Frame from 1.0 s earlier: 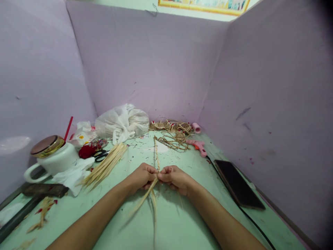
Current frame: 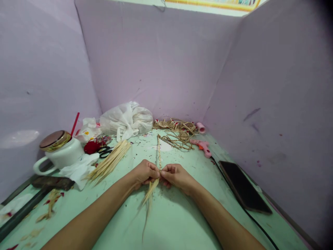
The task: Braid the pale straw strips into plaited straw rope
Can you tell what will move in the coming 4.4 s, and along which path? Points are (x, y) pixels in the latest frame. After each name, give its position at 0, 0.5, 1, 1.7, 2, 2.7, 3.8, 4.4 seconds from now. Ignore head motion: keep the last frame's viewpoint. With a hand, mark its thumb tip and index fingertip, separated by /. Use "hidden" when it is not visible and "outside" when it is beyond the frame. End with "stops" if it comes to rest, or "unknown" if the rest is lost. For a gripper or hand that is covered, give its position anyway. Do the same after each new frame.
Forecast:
left hand: (160, 176)/(159, 177) (156, 179)/(154, 184) (166, 192)/(165, 194) (160, 180)/(160, 182) (161, 180)/(161, 183) (161, 179)/(159, 181) (157, 174)/(157, 180) (163, 182)/(163, 184)
right hand: (159, 173)/(162, 176) (160, 177)/(166, 178) (161, 178)/(165, 178) (164, 180)/(164, 179) (168, 180)/(167, 183) (162, 178)/(164, 180) (162, 181)/(165, 182) (163, 182)/(164, 182)

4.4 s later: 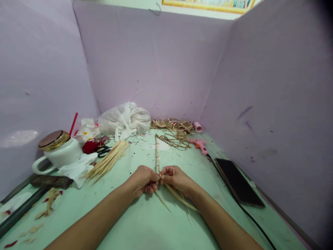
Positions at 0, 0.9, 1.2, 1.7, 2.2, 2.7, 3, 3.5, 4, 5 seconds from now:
pale straw strip: hidden hidden hidden hidden hidden hidden hidden (135, 191) (141, 189) (155, 214)
left hand: (160, 179)/(160, 181) (160, 179)/(155, 180) (158, 181)/(155, 180) (159, 179)/(158, 180) (159, 181)/(157, 181) (120, 152)/(122, 153) (117, 156)/(117, 157) (143, 184)/(141, 185) (155, 175)/(155, 180) (157, 180)/(159, 182)
right hand: (160, 179)/(161, 179) (160, 179)/(161, 180) (164, 180)/(165, 184) (160, 184)/(163, 188) (159, 177)/(163, 179) stops

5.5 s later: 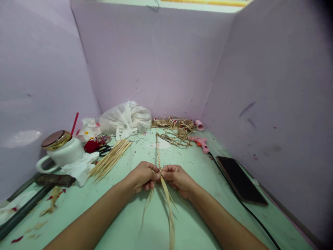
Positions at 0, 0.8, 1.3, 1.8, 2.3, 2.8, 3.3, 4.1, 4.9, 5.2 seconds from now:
pale straw strip: (170, 210) (177, 210) (179, 209) (178, 211) (177, 209) (177, 208) (177, 211) (182, 213) (185, 207) (181, 212)
left hand: (161, 177)/(160, 175) (160, 178)/(158, 178) (157, 171)/(158, 169) (158, 179)/(156, 178) (158, 177)/(152, 177) (160, 176)/(153, 179) (156, 179)/(155, 183) (158, 178)/(153, 188) (156, 182)/(154, 182) (155, 180)/(153, 183)
right hand: (159, 173)/(162, 174) (159, 175)/(162, 180) (159, 176)/(162, 179) (160, 178)/(160, 177) (162, 183)/(162, 188) (160, 170)/(160, 176) (155, 175)/(159, 179) (157, 176)/(160, 177) (161, 184)/(162, 187) (160, 189)/(159, 192)

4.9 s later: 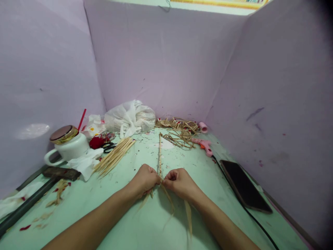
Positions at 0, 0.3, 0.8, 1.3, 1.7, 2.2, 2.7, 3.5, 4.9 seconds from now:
pale straw strip: (188, 208) (184, 213) (149, 216) (155, 220) (150, 225) (152, 214) (155, 220) (153, 219) (161, 221)
left hand: (160, 181)/(157, 182) (159, 180)/(156, 182) (160, 180)/(160, 181) (156, 183)/(154, 188) (163, 188)/(157, 196) (160, 183)/(157, 186) (159, 183)/(157, 187) (160, 184)/(160, 186) (159, 182)/(156, 189)
right hand: (164, 184)/(165, 187) (163, 189)/(162, 192) (159, 178)/(161, 181) (160, 179)/(166, 180) (160, 182)/(164, 181) (162, 185)/(162, 184) (163, 189)/(162, 194) (159, 181)/(164, 183) (159, 183)/(162, 184)

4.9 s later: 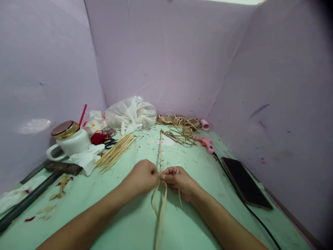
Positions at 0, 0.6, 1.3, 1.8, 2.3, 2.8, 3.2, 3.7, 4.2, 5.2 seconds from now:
pale straw strip: (162, 215) (170, 214) (166, 212) (186, 206) (181, 206) stops
pale straw strip: hidden hidden hidden hidden hidden hidden hidden (129, 184) (133, 190) (134, 198)
left hand: (160, 178)/(157, 184) (161, 180)/(160, 183) (162, 180)/(160, 181) (162, 181)/(163, 182) (153, 186)/(151, 188) (123, 148)/(124, 149) (124, 149)/(123, 150) (134, 163)/(128, 169) (149, 184)/(151, 184) (153, 183)/(148, 188)

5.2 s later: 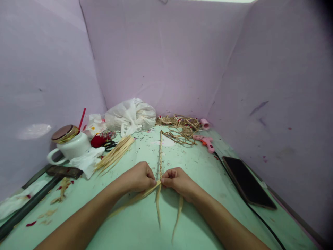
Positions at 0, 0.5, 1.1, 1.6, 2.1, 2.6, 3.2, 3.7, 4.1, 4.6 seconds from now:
pale straw strip: (180, 208) (180, 208) (178, 207) (180, 207) (183, 208) (183, 209) (172, 210) (162, 211) (162, 217) (157, 219)
pale straw strip: (134, 200) (134, 205) (140, 214) (170, 214) (183, 211) (193, 214) (191, 217) (193, 218) (190, 214) (188, 214)
left hand: (153, 184)/(148, 190) (155, 185)/(156, 190) (159, 184)/(158, 187) (163, 185)/(163, 181) (162, 187)/(160, 185) (162, 183)/(161, 184) (160, 184)/(156, 182) (163, 180)/(160, 183) (162, 182)/(162, 185) (155, 184)/(154, 190)
right hand: (160, 182)/(162, 184) (161, 182)/(162, 184) (159, 182)/(162, 183) (161, 179)/(165, 181) (160, 182)/(163, 183) (162, 183)/(163, 182) (167, 190)/(166, 192) (183, 216)/(179, 222) (161, 177)/(162, 182) (159, 182)/(162, 183)

